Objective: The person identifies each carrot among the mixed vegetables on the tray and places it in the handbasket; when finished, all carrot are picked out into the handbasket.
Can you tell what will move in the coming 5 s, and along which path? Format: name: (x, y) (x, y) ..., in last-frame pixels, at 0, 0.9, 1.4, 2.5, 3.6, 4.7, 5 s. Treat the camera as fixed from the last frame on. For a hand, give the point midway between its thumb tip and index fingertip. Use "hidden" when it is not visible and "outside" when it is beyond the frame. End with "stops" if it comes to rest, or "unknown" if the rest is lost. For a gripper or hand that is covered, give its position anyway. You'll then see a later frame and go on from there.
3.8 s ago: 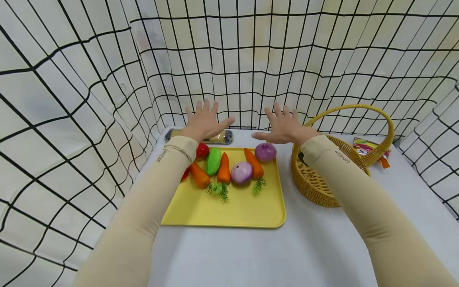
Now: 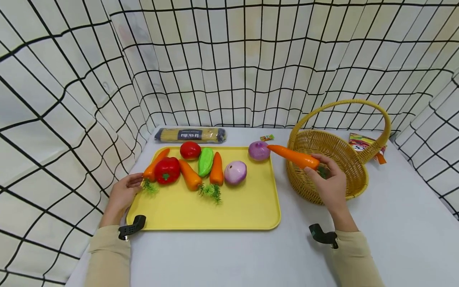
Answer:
orange carrot with green leaves: (295, 157) (331, 157) (326, 160) (315, 161) (313, 164) stops
right hand: (299, 161) (338, 158) (331, 159) (318, 158) (323, 158) (273, 157) (246, 163)

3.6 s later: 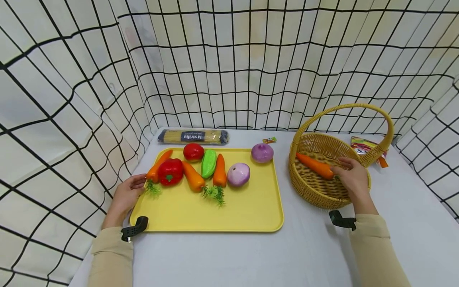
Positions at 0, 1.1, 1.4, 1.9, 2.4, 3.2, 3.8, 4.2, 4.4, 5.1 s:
orange carrot with green leaves: (220, 171) (220, 171) (220, 171) (220, 171) (220, 171) (220, 172) (223, 173) (225, 175) (224, 176) (234, 165)
right hand: (326, 161) (278, 159) (250, 165) (215, 173) (212, 171) (207, 179) (210, 182) (215, 186) (216, 186) (230, 168)

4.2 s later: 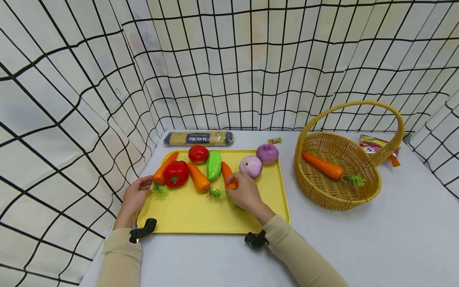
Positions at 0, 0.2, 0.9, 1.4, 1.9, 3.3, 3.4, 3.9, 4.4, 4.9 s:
orange carrot with green leaves: (229, 176) (228, 177) (238, 167) (252, 153) (269, 159) (342, 170) (344, 171) (330, 171) (324, 175) (320, 174)
right hand: (219, 187) (221, 187) (234, 169) (252, 155) (271, 160) (344, 167) (344, 168) (332, 171) (324, 175) (328, 173)

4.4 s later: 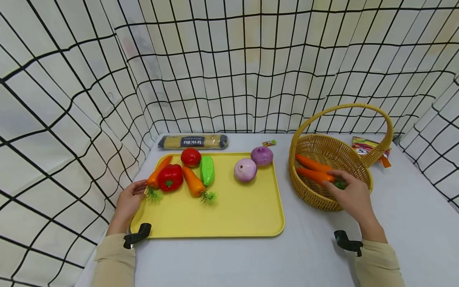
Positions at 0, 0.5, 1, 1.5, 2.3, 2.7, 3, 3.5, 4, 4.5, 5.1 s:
orange carrot with green leaves: (317, 176) (313, 176) (305, 176) stops
orange carrot with green leaves: (193, 182) (193, 182) (193, 182) (193, 182) (193, 182) (191, 180) (191, 180) (191, 179) (191, 178) (198, 176) (220, 177)
right hand: (317, 176) (322, 175) (320, 170) (265, 179) (204, 178) (184, 178) (184, 176) (184, 180) (185, 183) (194, 181) (216, 182)

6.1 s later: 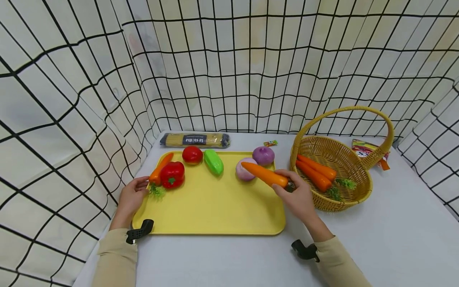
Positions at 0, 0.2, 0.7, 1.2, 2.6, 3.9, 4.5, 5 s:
orange carrot with green leaves: (266, 175) (273, 173) (288, 170) (311, 166) (327, 171) (308, 175) stops
right hand: (265, 179) (273, 178) (289, 174) (310, 169) (327, 169) (320, 171) (289, 173) (226, 180)

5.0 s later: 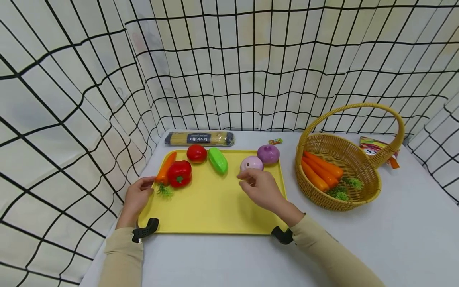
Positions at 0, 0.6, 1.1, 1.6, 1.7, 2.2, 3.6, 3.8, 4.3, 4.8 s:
orange carrot with green leaves: (166, 168) (166, 168) (166, 168) (168, 168) (168, 168) (168, 167) (175, 175) (176, 175) (176, 175) (186, 170)
right hand: (231, 179) (189, 179) (165, 178) (155, 175) (155, 174) (156, 178) (169, 184) (171, 183) (173, 176) (187, 172)

